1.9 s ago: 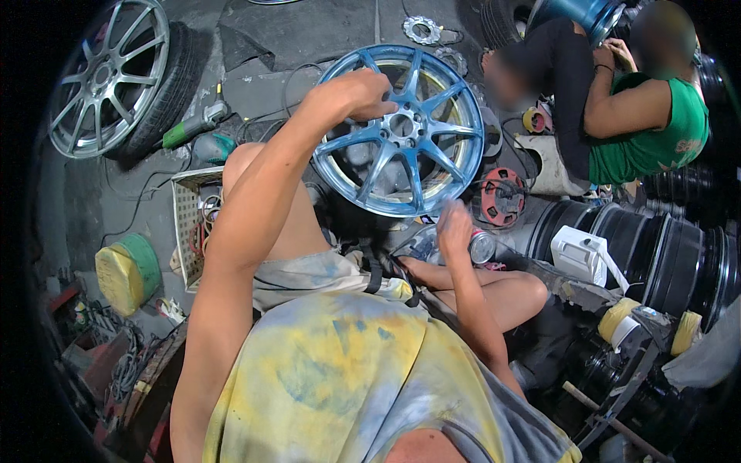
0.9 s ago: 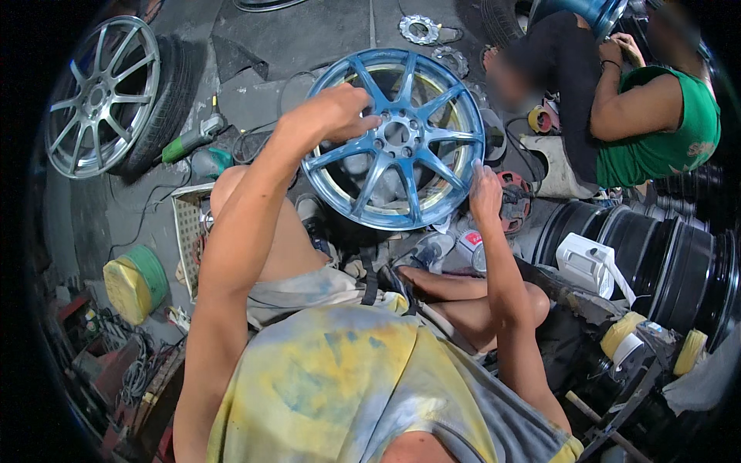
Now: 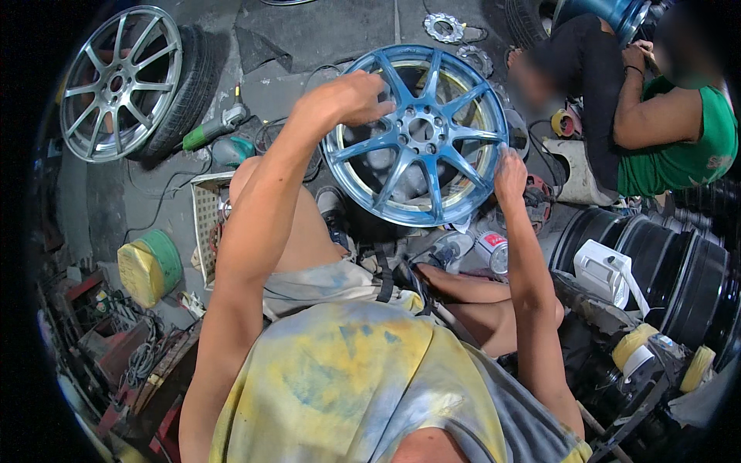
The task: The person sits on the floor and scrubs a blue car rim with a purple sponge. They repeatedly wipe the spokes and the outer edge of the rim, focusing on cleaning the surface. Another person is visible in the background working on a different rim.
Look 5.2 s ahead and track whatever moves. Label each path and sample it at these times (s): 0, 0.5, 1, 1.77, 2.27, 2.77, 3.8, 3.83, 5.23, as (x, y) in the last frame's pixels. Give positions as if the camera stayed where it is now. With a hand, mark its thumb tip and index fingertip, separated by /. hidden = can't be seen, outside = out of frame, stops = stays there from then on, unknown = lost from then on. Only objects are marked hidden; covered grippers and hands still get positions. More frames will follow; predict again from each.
purple sponge: (502, 148) (493, 155) (410, 151) (414, 156) (408, 148) (395, 186) (390, 214) (401, 206) (438, 222)
left hand: (390, 105)/(373, 97) (373, 87)/(359, 80) (360, 78)/(346, 73) (353, 76)/(339, 69) (361, 78)/(348, 72) (364, 81)/(349, 75) (322, 26)/(334, 28) (315, 21)/(331, 22) (471, 402)/(473, 344)
right hand: (504, 163)/(504, 150) (491, 156)/(489, 152) (411, 162)/(408, 153) (418, 169)/(411, 155) (416, 168)/(411, 163) (408, 197)/(402, 192) (398, 228)/(401, 228) (407, 224)/(409, 224) (428, 229)/(432, 210)

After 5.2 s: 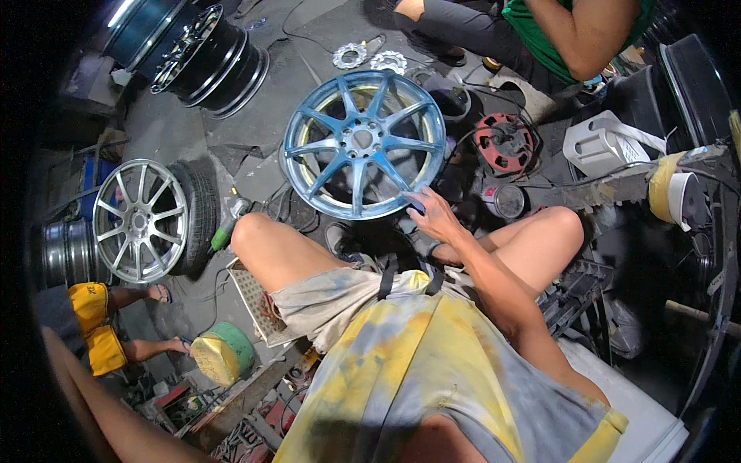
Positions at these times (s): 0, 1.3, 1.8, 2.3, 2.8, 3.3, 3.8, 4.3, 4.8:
purple sponge: (417, 200) (417, 137) (386, 181) (413, 231) (413, 228) (416, 231) (420, 226) (419, 224) (460, 189)
left hand: (310, 266)/(316, 225) (330, 199)/(325, 210) (325, 146)/(321, 142) (412, 165)/(388, 140) (404, 163)/(381, 138) (435, 174)/(434, 157) (448, 154)/(429, 133) (447, 165)/(441, 128) (436, 160)/(425, 153)
right hand: (411, 210)/(407, 193) (408, 137)/(409, 132) (378, 190)/(378, 186) (411, 236)/(417, 231) (407, 234)/(413, 226) (406, 237)/(415, 229) (409, 229)/(420, 225) (413, 228)/(422, 224) (458, 182)/(459, 187)

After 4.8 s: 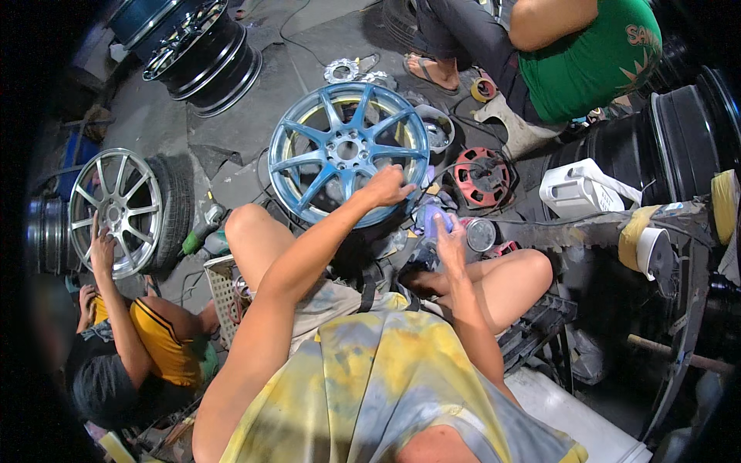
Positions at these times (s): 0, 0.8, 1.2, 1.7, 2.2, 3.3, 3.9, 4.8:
blue alloy car rim: (347, 150) (344, 152) (344, 152) (344, 152) (341, 151) (341, 153) (349, 153) (362, 160)
purple sponge: (435, 221) (428, 211) (429, 208) (421, 194) (433, 166) (436, 163) (447, 125) (403, 192)
left hand: (414, 190)/(403, 181) (419, 199)/(421, 197) (420, 191)/(420, 189) (404, 199)/(401, 193) (368, 214)/(354, 209) (355, 217)/(342, 213) (337, 214)/(323, 216) (332, 178)/(320, 190)
right hand: (434, 215)/(434, 219) (436, 209)/(427, 199) (433, 206)/(429, 202) (420, 192)/(423, 183) (428, 165)/(433, 166) (428, 161)/(435, 162) (436, 126)/(444, 124) (397, 190)/(402, 196)

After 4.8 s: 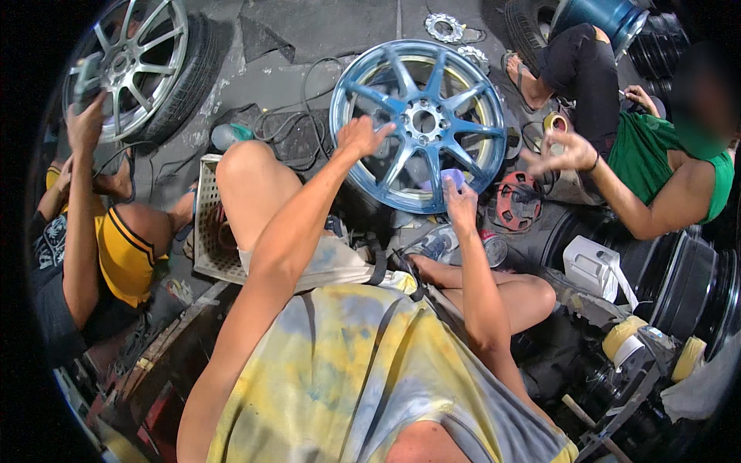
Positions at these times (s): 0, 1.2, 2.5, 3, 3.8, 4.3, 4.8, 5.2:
purple sponge: (452, 179) (436, 214) (434, 209) (404, 192) (393, 195) (410, 184) (390, 192) (389, 193)
right hand: (449, 176)/(447, 182) (435, 220)/(431, 211) (437, 219)/(436, 211) (403, 202)/(400, 194) (403, 204)/(398, 196) (407, 197)/(406, 191) (400, 201)/(397, 196) (395, 203)/(395, 199)

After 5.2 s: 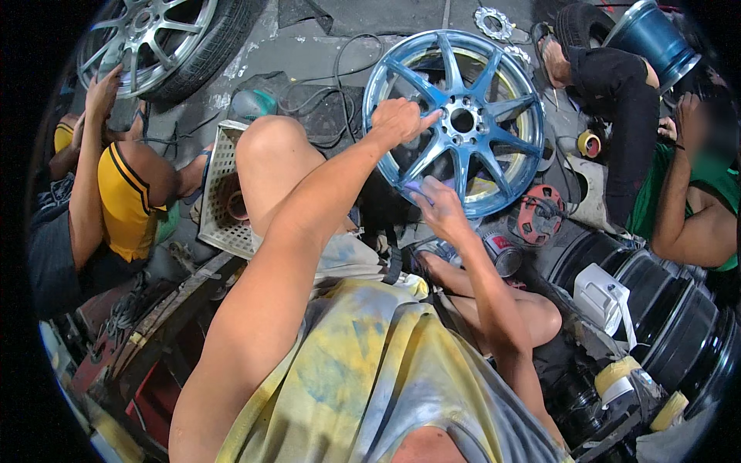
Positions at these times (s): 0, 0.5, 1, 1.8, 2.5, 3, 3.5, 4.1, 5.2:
purple sponge: (415, 188) (425, 207) (418, 195) (509, 209) (498, 196) (472, 207) (471, 205) (472, 201) (495, 205)
right hand: (419, 199)/(420, 195) (430, 217)/(419, 200) (428, 208)/(423, 202) (505, 214)/(506, 211) (489, 209)/(491, 208) (472, 214)/(473, 215) (471, 211)/(475, 216) (467, 199)/(468, 200) (493, 211)/(495, 211)

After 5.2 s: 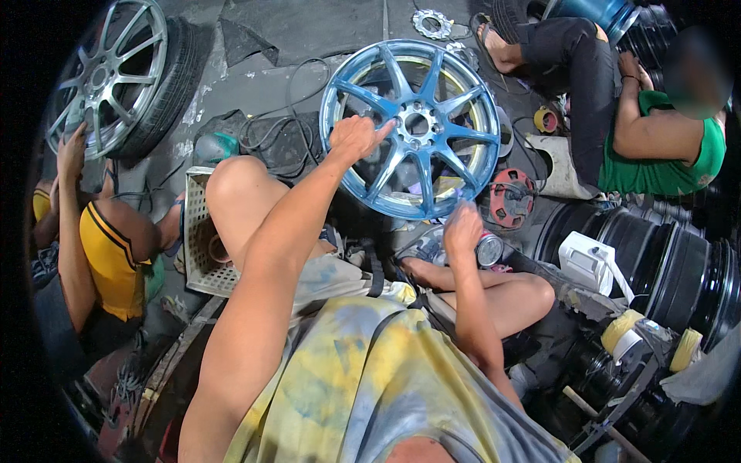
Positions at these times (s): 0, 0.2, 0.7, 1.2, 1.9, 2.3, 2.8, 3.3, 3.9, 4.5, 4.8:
blue alloy car rim: (415, 126) (415, 127) (416, 126) (419, 133) (419, 135) (421, 135) (421, 136) (421, 134) (422, 134) (553, 187) (553, 187)
purple sponge: (465, 199) (452, 213) (474, 153) (435, 193) (489, 186) (494, 179) (486, 194) (484, 174) (484, 173) (490, 176) (494, 181)
left hand: (395, 126)/(363, 139) (391, 122)/(363, 138) (397, 171)/(371, 162) (394, 127)/(362, 131) (397, 125)/(359, 136) (397, 125)/(362, 134) (398, 126)/(364, 136) (398, 126)/(364, 134) (398, 126)/(367, 132) outside (552, 454)/(576, 401)
right hand: (464, 205)/(466, 205) (450, 216)/(452, 217) (472, 159)/(474, 161) (432, 205)/(432, 204) (489, 188)/(491, 178) (492, 189)/(493, 178) (487, 200)/(484, 191) (483, 185)/(485, 182) (484, 186)/(486, 185) (492, 189)/(488, 180) (491, 193)/(487, 183)

